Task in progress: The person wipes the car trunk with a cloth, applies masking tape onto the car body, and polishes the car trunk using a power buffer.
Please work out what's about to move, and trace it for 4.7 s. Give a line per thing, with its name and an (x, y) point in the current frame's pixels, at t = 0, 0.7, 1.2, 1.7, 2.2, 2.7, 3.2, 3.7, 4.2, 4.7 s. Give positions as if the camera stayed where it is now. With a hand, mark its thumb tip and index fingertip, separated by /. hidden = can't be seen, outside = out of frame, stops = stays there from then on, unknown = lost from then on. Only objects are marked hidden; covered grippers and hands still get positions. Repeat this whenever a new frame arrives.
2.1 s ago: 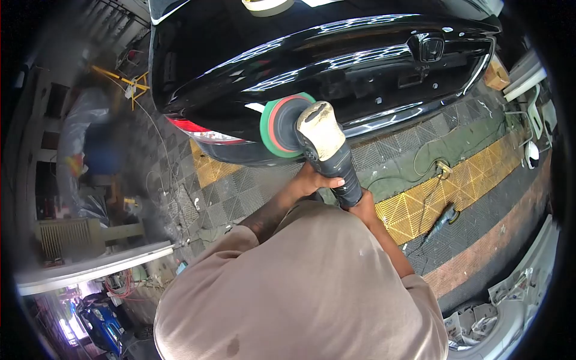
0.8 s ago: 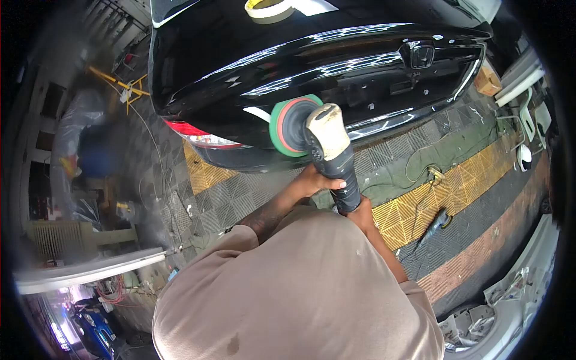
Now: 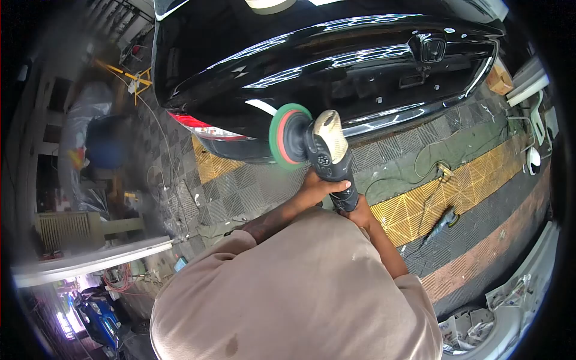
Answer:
power buffer with green pad: (324, 151) (359, 158) (348, 155) (334, 155) (330, 148) (315, 142) (313, 144) (303, 143) (309, 145) (313, 142)
left hand: (347, 185)/(342, 160) (381, 186)/(378, 167) (363, 188)/(361, 163) (353, 188)/(350, 165) (347, 185)/(352, 161) (339, 182)/(344, 154) (339, 183)/(340, 160) (335, 181)/(337, 156) (338, 179)/(340, 158) (337, 179)/(341, 158)
right hand: (339, 211)/(338, 201) (383, 224)/(386, 213) (355, 216)/(357, 204) (344, 211)/(345, 201) (335, 205)/(339, 195) (333, 204)/(340, 192) (334, 203)/(339, 192) (343, 203)/(346, 190) stops

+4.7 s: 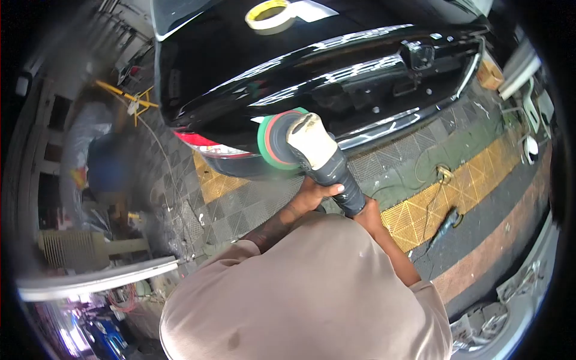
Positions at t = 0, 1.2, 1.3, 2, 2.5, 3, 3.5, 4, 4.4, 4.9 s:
power buffer with green pad: (314, 154) (304, 158) (308, 155) (312, 154) (325, 159) (345, 166) (335, 167) (348, 156) (343, 149) (329, 153)
left hand: (339, 186)/(342, 167) (337, 189)/(337, 166) (339, 189)/(339, 166) (338, 188)/(339, 168) (351, 191)/(348, 173) (367, 195)/(365, 178) (358, 196)/(352, 176) (363, 191)/(361, 169) (360, 185)/(359, 161) (350, 187)/(347, 163)
right hand: (348, 210)/(351, 201) (341, 212)/(345, 203) (340, 212)/(344, 204) (339, 215)/(342, 203) (343, 220)/(347, 209) (361, 228)/(362, 218) (349, 224)/(350, 214) (347, 217)/(349, 208) (347, 209)/(349, 201) (345, 212)/(345, 203)

